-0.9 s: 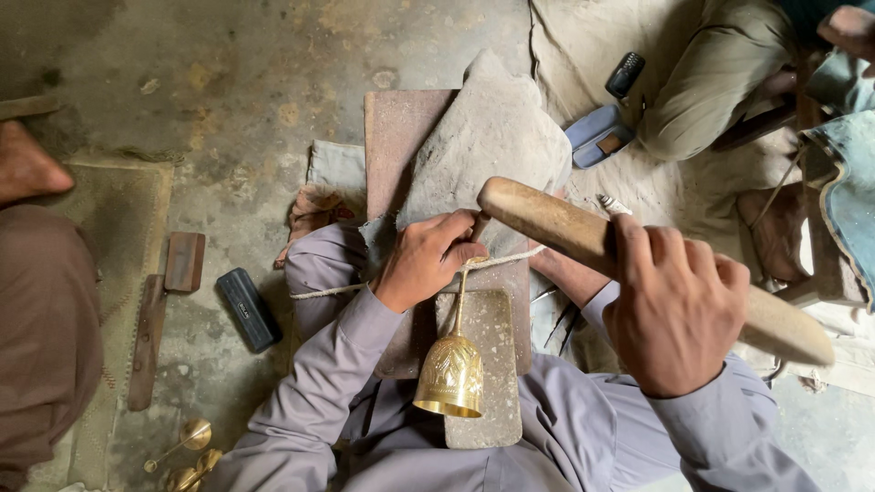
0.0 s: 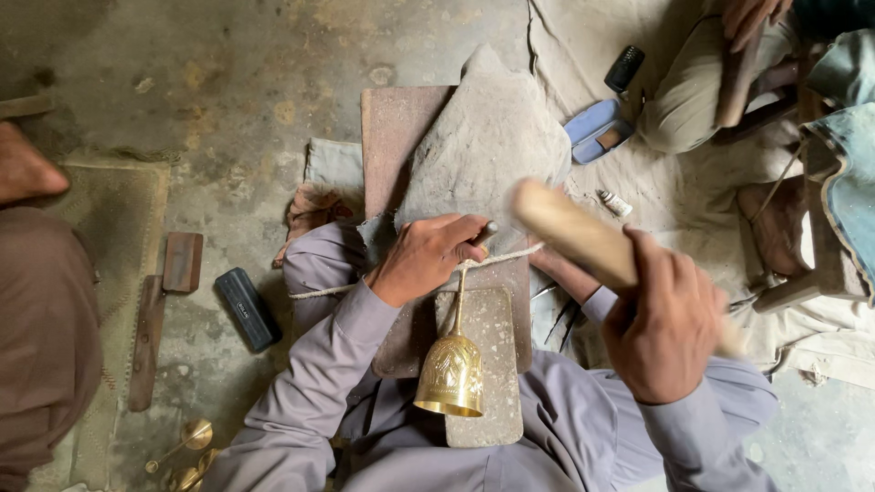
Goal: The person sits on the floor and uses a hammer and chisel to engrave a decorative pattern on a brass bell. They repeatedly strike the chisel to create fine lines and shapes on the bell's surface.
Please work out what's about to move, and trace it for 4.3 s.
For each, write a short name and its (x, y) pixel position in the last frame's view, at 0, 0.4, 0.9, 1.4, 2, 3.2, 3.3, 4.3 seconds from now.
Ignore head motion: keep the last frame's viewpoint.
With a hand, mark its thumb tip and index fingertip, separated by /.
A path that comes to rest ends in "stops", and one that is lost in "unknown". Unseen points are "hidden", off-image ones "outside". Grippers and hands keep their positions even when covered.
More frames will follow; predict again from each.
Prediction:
wooden mallet stick: (626, 267) (644, 286) (560, 347) (519, 373) (572, 315) (626, 251) (615, 231) (599, 215)
small metal chisel: (484, 235) (482, 235) (451, 225) (437, 219) (464, 231) (469, 217) stops
engraved brass bell: (451, 369) (453, 369) (451, 370) (463, 364) (486, 369) (490, 364) stops
left hand: (482, 247)/(486, 222) (484, 252)/(488, 225) (464, 239)/(452, 214) (453, 235)/(437, 221) (477, 244)/(466, 216) (482, 240)/(469, 207) (479, 242)/(469, 210) (478, 240)/(458, 220)
right hand: (638, 286)/(640, 229) (638, 276)/(628, 237) (534, 384)/(558, 335) (488, 411)/(485, 373) (549, 380)/(559, 305) (631, 276)/(636, 223) (609, 257)/(624, 206) (607, 226)/(599, 186)

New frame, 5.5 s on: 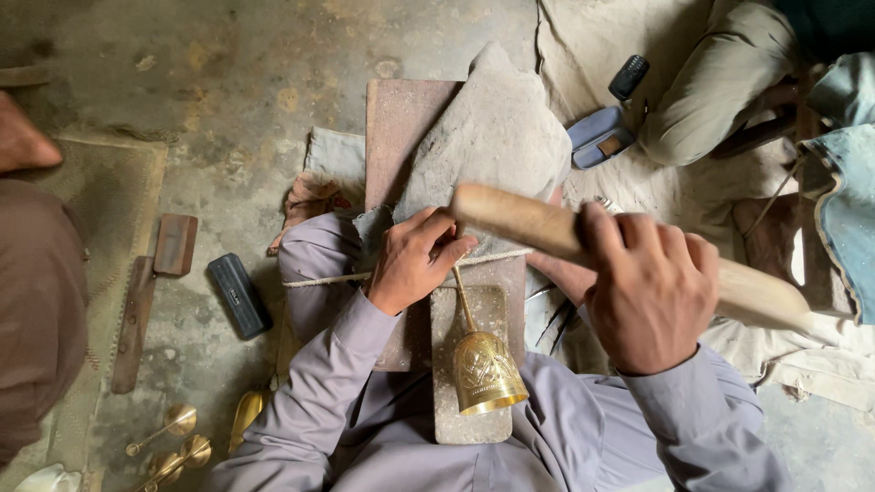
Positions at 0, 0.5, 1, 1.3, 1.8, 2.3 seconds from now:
wooden mallet stick: (629, 257) (640, 261) (646, 262) (613, 238) (615, 237) (632, 267)
small metal chisel: (458, 230) (459, 229) (460, 227) (463, 221) (470, 225) (481, 225)
left hand: (476, 240)/(454, 228) (476, 241)/(457, 227) (479, 242)/(461, 225) (477, 239)/(460, 223) (481, 243)/(473, 214) (489, 248)/(480, 216)
right hand: (597, 242)/(593, 203) (570, 240)/(597, 198) (544, 262)/(604, 212) (579, 236)/(610, 198) (624, 255)/(627, 207) (633, 281)/(632, 229)

